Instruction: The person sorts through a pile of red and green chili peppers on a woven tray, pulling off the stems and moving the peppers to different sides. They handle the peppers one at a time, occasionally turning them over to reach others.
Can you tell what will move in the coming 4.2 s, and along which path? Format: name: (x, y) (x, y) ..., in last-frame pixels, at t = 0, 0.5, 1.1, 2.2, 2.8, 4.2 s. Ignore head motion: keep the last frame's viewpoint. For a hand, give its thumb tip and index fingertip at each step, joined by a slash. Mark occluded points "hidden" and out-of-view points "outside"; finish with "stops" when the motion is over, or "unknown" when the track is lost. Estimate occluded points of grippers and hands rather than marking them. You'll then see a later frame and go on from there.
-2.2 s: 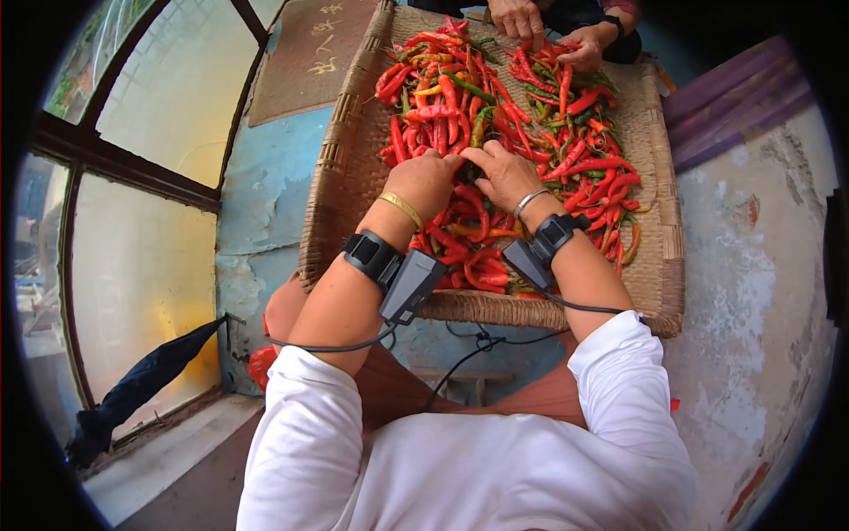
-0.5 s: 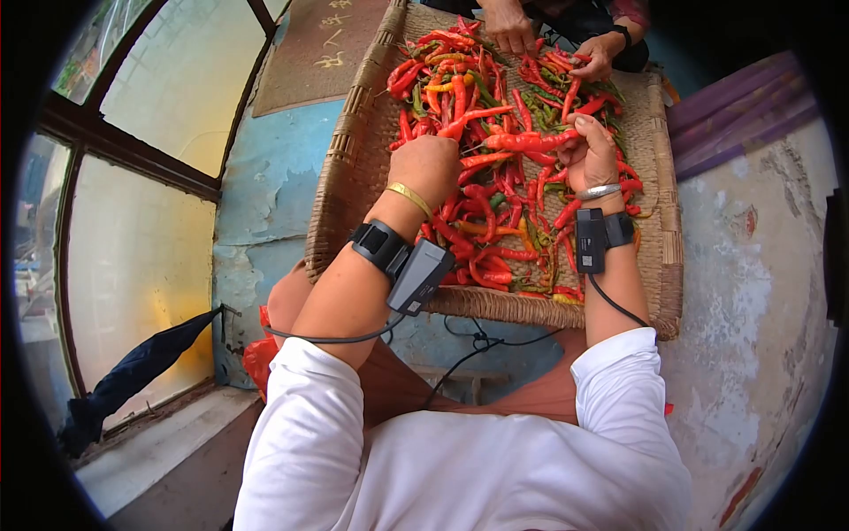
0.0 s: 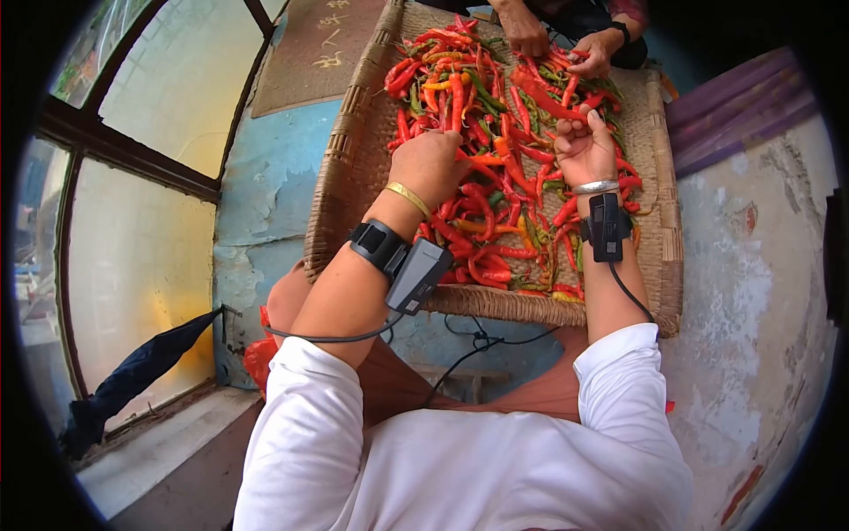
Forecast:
orange-red chili pepper: (505, 150) (506, 153) (534, 93) (544, 104) hidden hidden
left hand: (468, 165)/(456, 148) (463, 166)/(459, 137) (435, 185)/(438, 180) (470, 179)/(468, 170) (444, 168)/(441, 150) (456, 155)/(440, 156)
right hand: (594, 112)/(578, 111) (510, 173)/(520, 167) (556, 114)/(550, 111) (494, 175)/(488, 166) (486, 197)/(489, 187) (512, 168)/(518, 175)

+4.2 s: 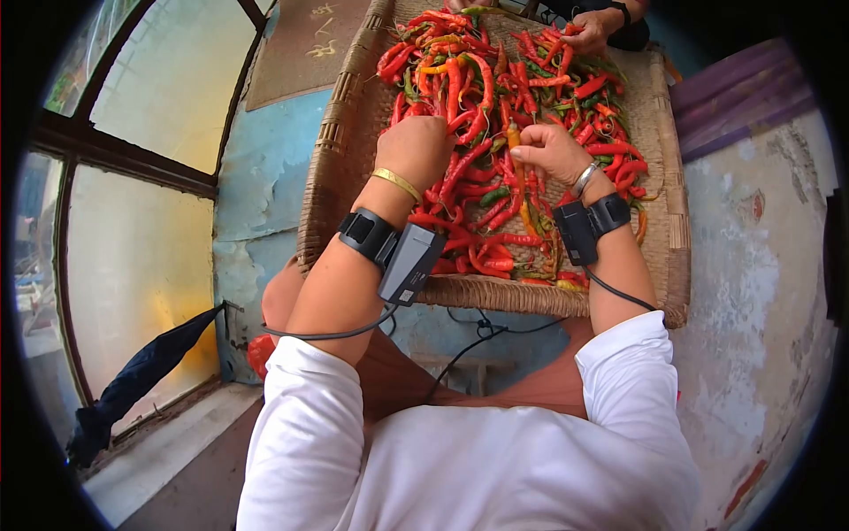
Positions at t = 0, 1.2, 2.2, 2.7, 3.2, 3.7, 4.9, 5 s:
small orange chili pepper: (515, 143) (557, 74) stops
tapered red chili pepper: hidden (450, 85) (449, 83) (466, 131) (482, 162) (486, 161) (439, 84) (457, 90)
left hand: (453, 140)/(436, 141) (459, 99)/(444, 119) (458, 100)/(442, 121) (460, 140)/(449, 142) (475, 176)/(460, 175) (481, 177)/(470, 176) (456, 93)/(460, 102) (469, 106)/(469, 102)
right hand: (512, 153)/(519, 160) (492, 154)/(492, 148) (570, 93)/(560, 93) (494, 122)/(495, 116) (470, 148)/(468, 145) (472, 155)/(467, 161) (595, 152)/(560, 110) (595, 156)/(557, 114)

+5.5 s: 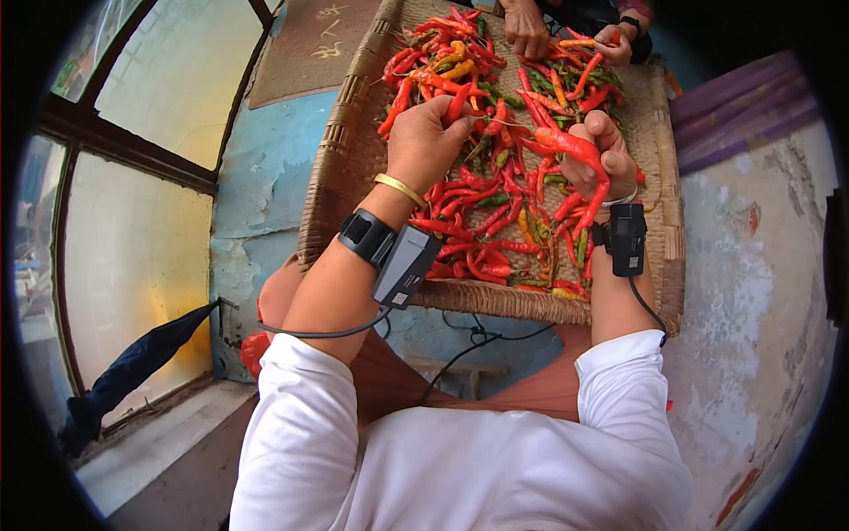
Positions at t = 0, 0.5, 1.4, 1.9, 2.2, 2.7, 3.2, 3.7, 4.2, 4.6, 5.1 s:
tapered red chili pepper: (458, 102) (448, 98) (475, 134) (460, 108) (455, 105) hidden hidden hidden hidden hidden hidden
long curved red chili pepper: (584, 153) (565, 152) (549, 152) hidden hidden hidden hidden hidden hidden hidden hidden
plump red chili pepper: hidden hidden (471, 190) (480, 163) (495, 172) (492, 133) (495, 108) (495, 108) hidden hidden hidden
left hand: (467, 121)/(461, 117) (460, 107)/(455, 105) (480, 154)/(464, 163) (477, 123)/(470, 141) (475, 123)/(471, 133) (483, 154)/(488, 160) (471, 140)/(466, 143) (475, 149)/(468, 151) (470, 151)/(464, 152) (468, 159)/(459, 155) (471, 161)/(461, 159)
right hand: (612, 161)/(590, 125) (591, 155)/(572, 129) (556, 147)/(543, 131) (494, 163)/(484, 158) (495, 180)/(494, 184) (499, 136)/(488, 137) (566, 107)/(554, 106) (509, 138)/(507, 131) (524, 100)/(530, 95) (520, 119)/(525, 135) (514, 128)/(523, 114)

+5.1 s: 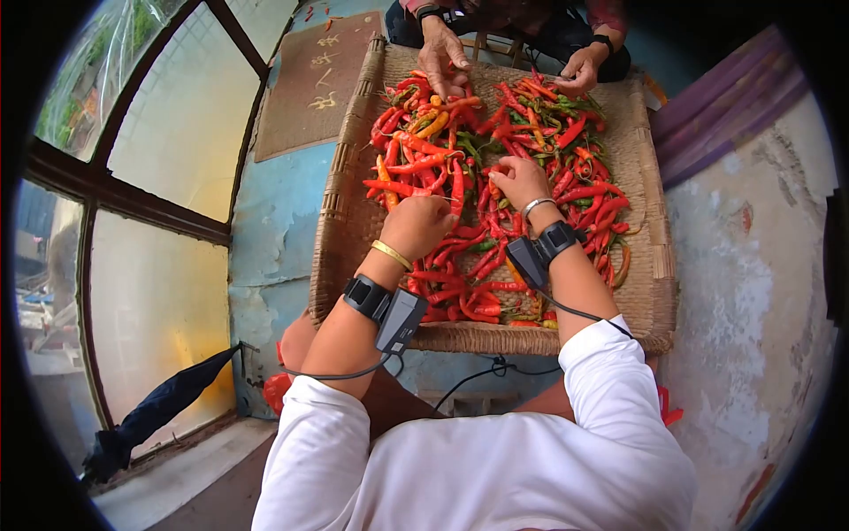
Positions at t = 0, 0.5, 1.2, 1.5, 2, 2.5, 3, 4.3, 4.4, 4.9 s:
bent red chili pepper: hidden hidden hidden hidden hidden (518, 176) (512, 145) (500, 152) hidden hidden
right hand: (494, 175)/(503, 159) (519, 143)/(528, 125) (522, 151)/(529, 150) (502, 166)/(503, 155) (497, 184)/(502, 185) (518, 156)/(518, 160) (542, 129)/(540, 125) (488, 175)/(490, 173) (485, 201)/(484, 195) (497, 249)/(496, 239)

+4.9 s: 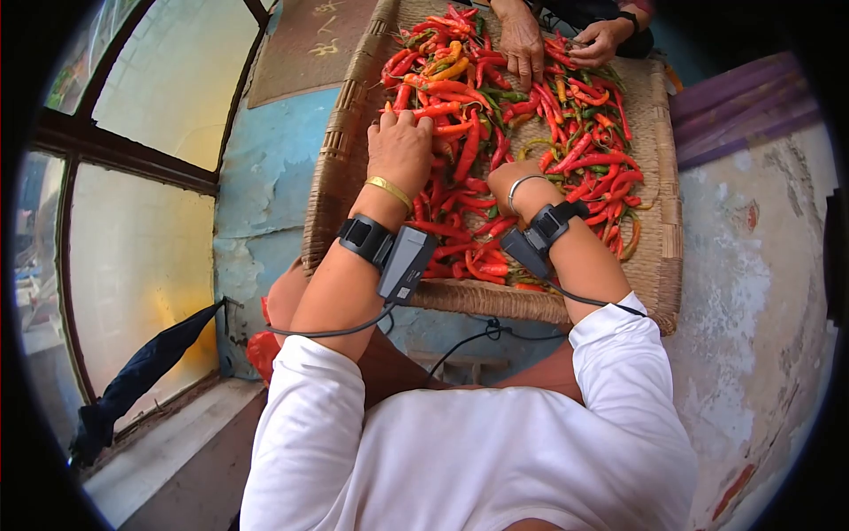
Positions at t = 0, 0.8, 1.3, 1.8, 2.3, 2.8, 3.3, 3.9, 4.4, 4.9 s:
wrinkled red chili pepper: hidden (471, 142) (465, 135) (545, 103) (545, 82) hidden hidden hidden hidden hidden
slender red chili pepper: hidden hidden hidden (432, 120) (432, 124) (554, 104) hidden hidden hidden hidden
left hand: (429, 152)/(424, 131) (472, 204)/(472, 194) (446, 165)/(445, 145) (486, 196)/(469, 184) (487, 218)/(473, 206) (480, 207)/(465, 197) (479, 202)/(461, 199) stops
right hand: (509, 206)/(507, 196) (548, 124)/(552, 117) (464, 151)/(474, 150) (561, 102)/(551, 114) (476, 126)/(475, 119) (587, 104)/(579, 101) (485, 142)/(498, 137) (562, 98)/(553, 111) (488, 152)/(483, 143) (574, 95)/(568, 93)

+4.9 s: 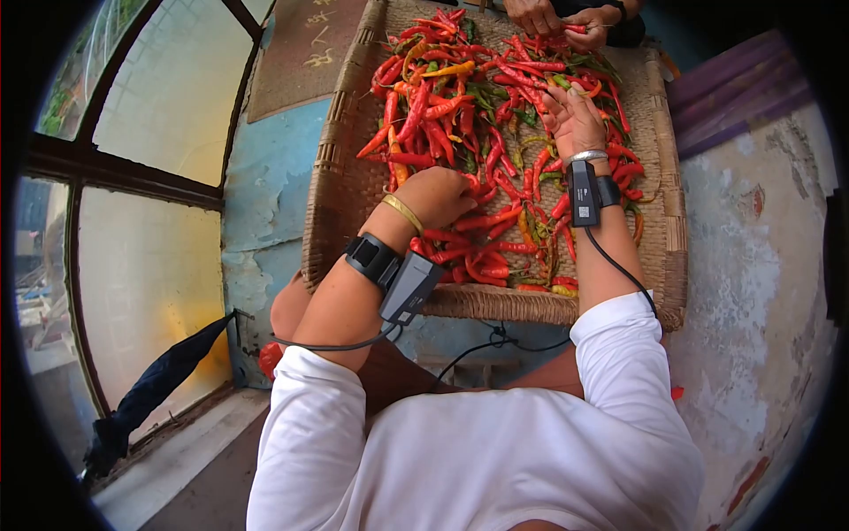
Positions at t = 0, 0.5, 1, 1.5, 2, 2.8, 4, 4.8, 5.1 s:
long red chili pepper: hidden hidden (468, 182) (451, 134) (454, 138) hidden hidden hidden hidden
green chili pepper: hidden hidden hidden hidden hidden (510, 122) (533, 81) hidden hidden
left hand: (471, 202)/(455, 201) (470, 204)/(453, 200) (471, 205)/(456, 200) (475, 170)/(470, 158) (439, 160)/(432, 138) (447, 167)/(436, 163) (466, 239)/(464, 227) (422, 167)/(417, 153) (440, 177)/(437, 167)
right hand: (565, 89)/(559, 88) (486, 158)/(499, 151) (509, 136)/(513, 145) (475, 153)/(482, 161) (492, 150)/(493, 152) (533, 126)/(535, 140) (560, 95)/(552, 99) (466, 150)/(462, 131) (461, 165)/(457, 144)

